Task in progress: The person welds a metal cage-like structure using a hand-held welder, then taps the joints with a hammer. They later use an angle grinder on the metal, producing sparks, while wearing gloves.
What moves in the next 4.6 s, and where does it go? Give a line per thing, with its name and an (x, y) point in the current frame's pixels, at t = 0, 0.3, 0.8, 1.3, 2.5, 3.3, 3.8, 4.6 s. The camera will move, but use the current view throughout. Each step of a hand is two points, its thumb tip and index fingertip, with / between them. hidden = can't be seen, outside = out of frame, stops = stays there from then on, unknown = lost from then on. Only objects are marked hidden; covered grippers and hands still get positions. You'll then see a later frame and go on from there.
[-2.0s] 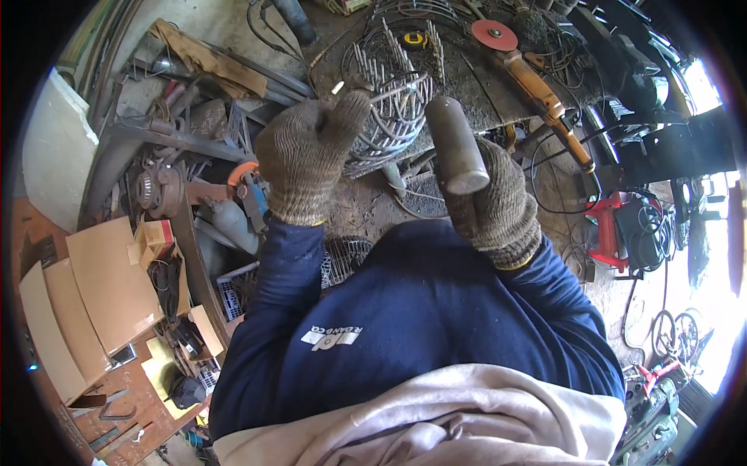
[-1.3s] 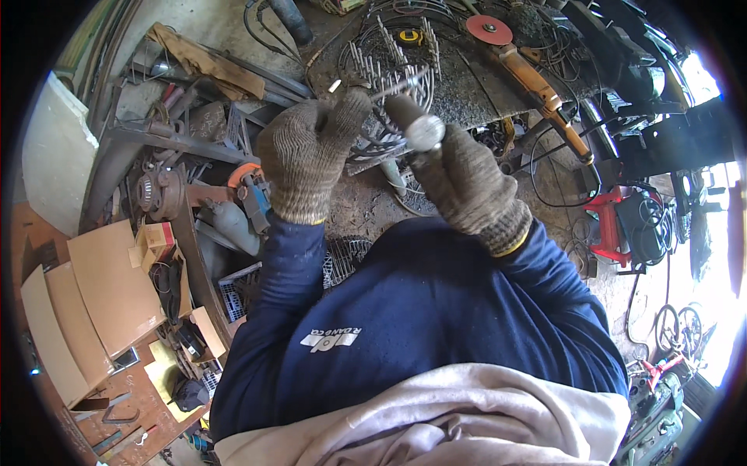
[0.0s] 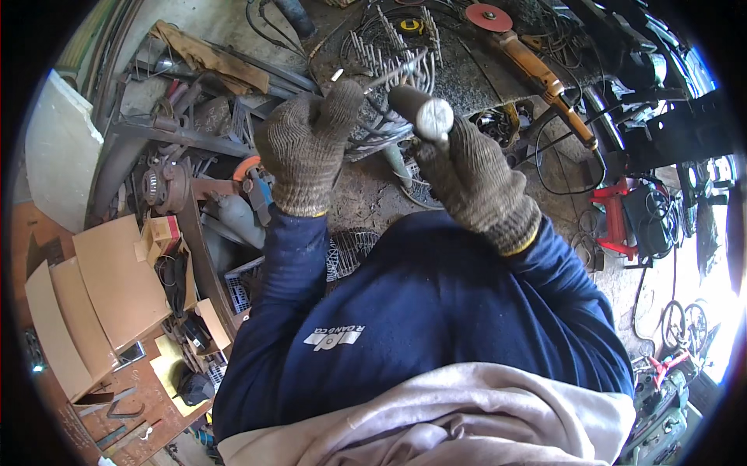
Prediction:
metal wire cage: (379, 111) (380, 115) (390, 128) (382, 131) (378, 124) (399, 113) (415, 104) (406, 97)
steel hammer with cylindrical head: (424, 118) (492, 129) (514, 125) (503, 128) (487, 113) (482, 122) (492, 133) (470, 131)
left hand: (355, 95)/(322, 111) (313, 92)/(308, 103) (316, 115)/(315, 99) (310, 119)/(308, 112) (305, 104)/(311, 102) (370, 107)/(363, 90) (396, 113)/(371, 106) (375, 89)/(356, 82)
right hand: (427, 174)/(439, 128) (479, 154)/(475, 116) (498, 143)/(491, 131) (489, 146)/(486, 134) (472, 135)/(472, 123) (469, 143)/(470, 113) (468, 153)/(467, 108) (461, 159)/(448, 112)

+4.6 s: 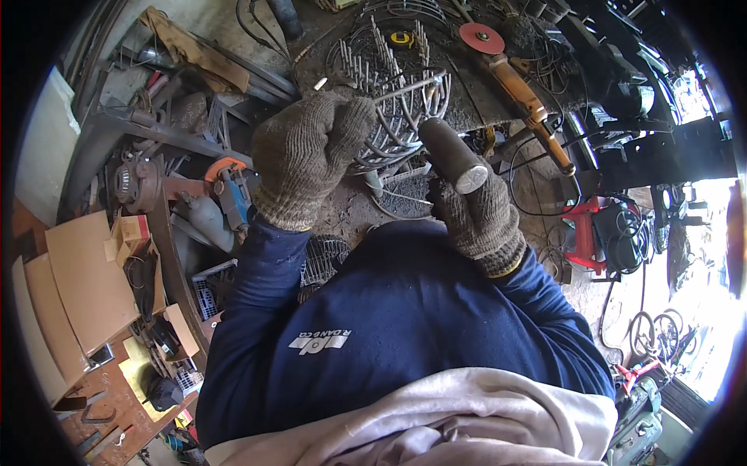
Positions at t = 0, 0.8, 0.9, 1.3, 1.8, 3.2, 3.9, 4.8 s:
metal wire cage: (394, 122) (389, 122) (394, 111) (378, 139) (379, 138) (369, 133) (360, 126) (362, 136)
steel hammer with cylindrical head: (453, 158) (515, 199) (424, 151) (471, 158) (455, 148) (506, 176) (450, 128) (494, 145)
left hand: (365, 112)/(345, 101) (372, 123)/(342, 123) (371, 127)/(340, 125) (320, 124)/(310, 123) (336, 126)/(326, 126) (301, 144)/(292, 141) (244, 143)/(259, 142) (272, 142)/(272, 139)
right hand: (442, 185)/(433, 138) (433, 203)/(447, 158) (423, 201)/(433, 160) (457, 179)/(454, 140) (442, 173)/(441, 150) (460, 170)/(468, 132) (439, 174)/(451, 131) (465, 186)/(467, 151)

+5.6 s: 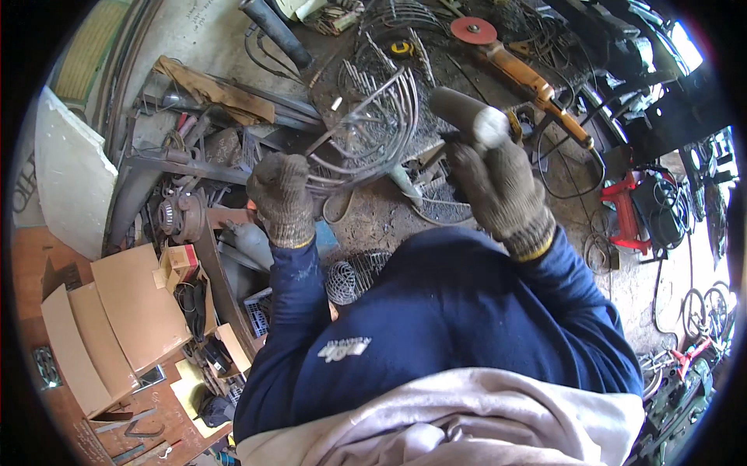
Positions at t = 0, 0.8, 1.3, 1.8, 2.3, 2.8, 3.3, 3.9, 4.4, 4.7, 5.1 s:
metal wire cage: (365, 136) (371, 139) (365, 135) (370, 147) (382, 140) (384, 135) (391, 134) (417, 132) (426, 109) (418, 111) (390, 102)
steel hammer with cylindrical head: (469, 121) (497, 117) (522, 124) (490, 109) (498, 102) (490, 98) (478, 100) (507, 102) (483, 150) (526, 139) (469, 133)
left hand: (285, 156)/(284, 154) (279, 174)/(284, 167) (289, 166)/(274, 154) (270, 159)/(283, 155) (273, 147)/(287, 139) (304, 122)/(308, 125) (350, 126)/(348, 112) (396, 129)/(370, 118) (410, 113)/(384, 108) (410, 104)/(383, 105) (380, 99)/(351, 102)
right hand: (451, 151)/(451, 125) (470, 163)/(459, 120) (462, 143)/(439, 122) (480, 132)/(467, 131) (486, 123)/(473, 124) (478, 116)/(467, 120) (466, 128)/(466, 128) (492, 131)/(484, 124) (472, 181)/(468, 154) (484, 180)/(489, 150) (466, 172)/(472, 142)

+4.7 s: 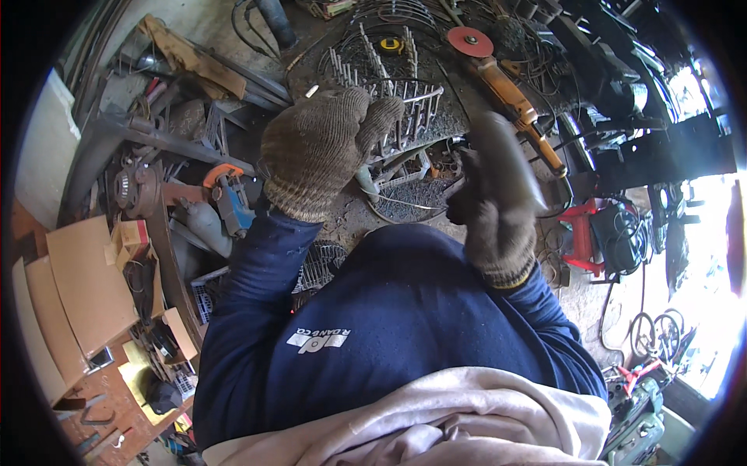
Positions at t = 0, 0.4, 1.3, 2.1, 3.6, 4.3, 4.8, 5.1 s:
metal wire cage: (399, 119) (373, 104) (373, 123) (351, 134) (357, 106) (342, 108) (359, 125) (378, 125)
steel hammer with cylindrical head: (505, 165) (445, 147) (475, 172) (481, 139) (476, 121) stops
orange angle grinder: (508, 93) (508, 93) (508, 93) (508, 93) (508, 93) (508, 93) (517, 107) (509, 102)
left hand: (393, 111)/(363, 106) (362, 100)/(329, 98) (367, 105)/(325, 110) (292, 115)/(291, 100) (355, 56)/(312, 30) (377, 54)/(348, 44) (425, 97)/(404, 71) (414, 84)/(403, 63)
right hand: (456, 200)/(465, 169) (436, 187)/(445, 156) (420, 193)/(431, 154) (466, 165)/(464, 160) (416, 82)/(400, 99) (523, 136)/(536, 124) (532, 152)/(535, 150) (540, 144)/(525, 146)

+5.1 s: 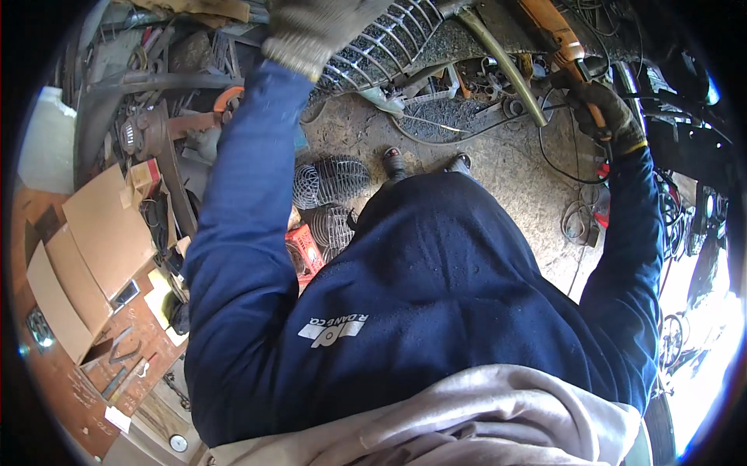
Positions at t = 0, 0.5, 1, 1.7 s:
orange angle grinder: (553, 30) (525, 24) (505, 95) (522, 120)
left hand: outside (561, 125)/(541, 74) (527, 189)/(530, 138) (544, 221)/(540, 142)
right hand: (586, 91)/(567, 89) (526, 148)/(545, 119) (482, 231)/(490, 210) (531, 213)/(541, 126)

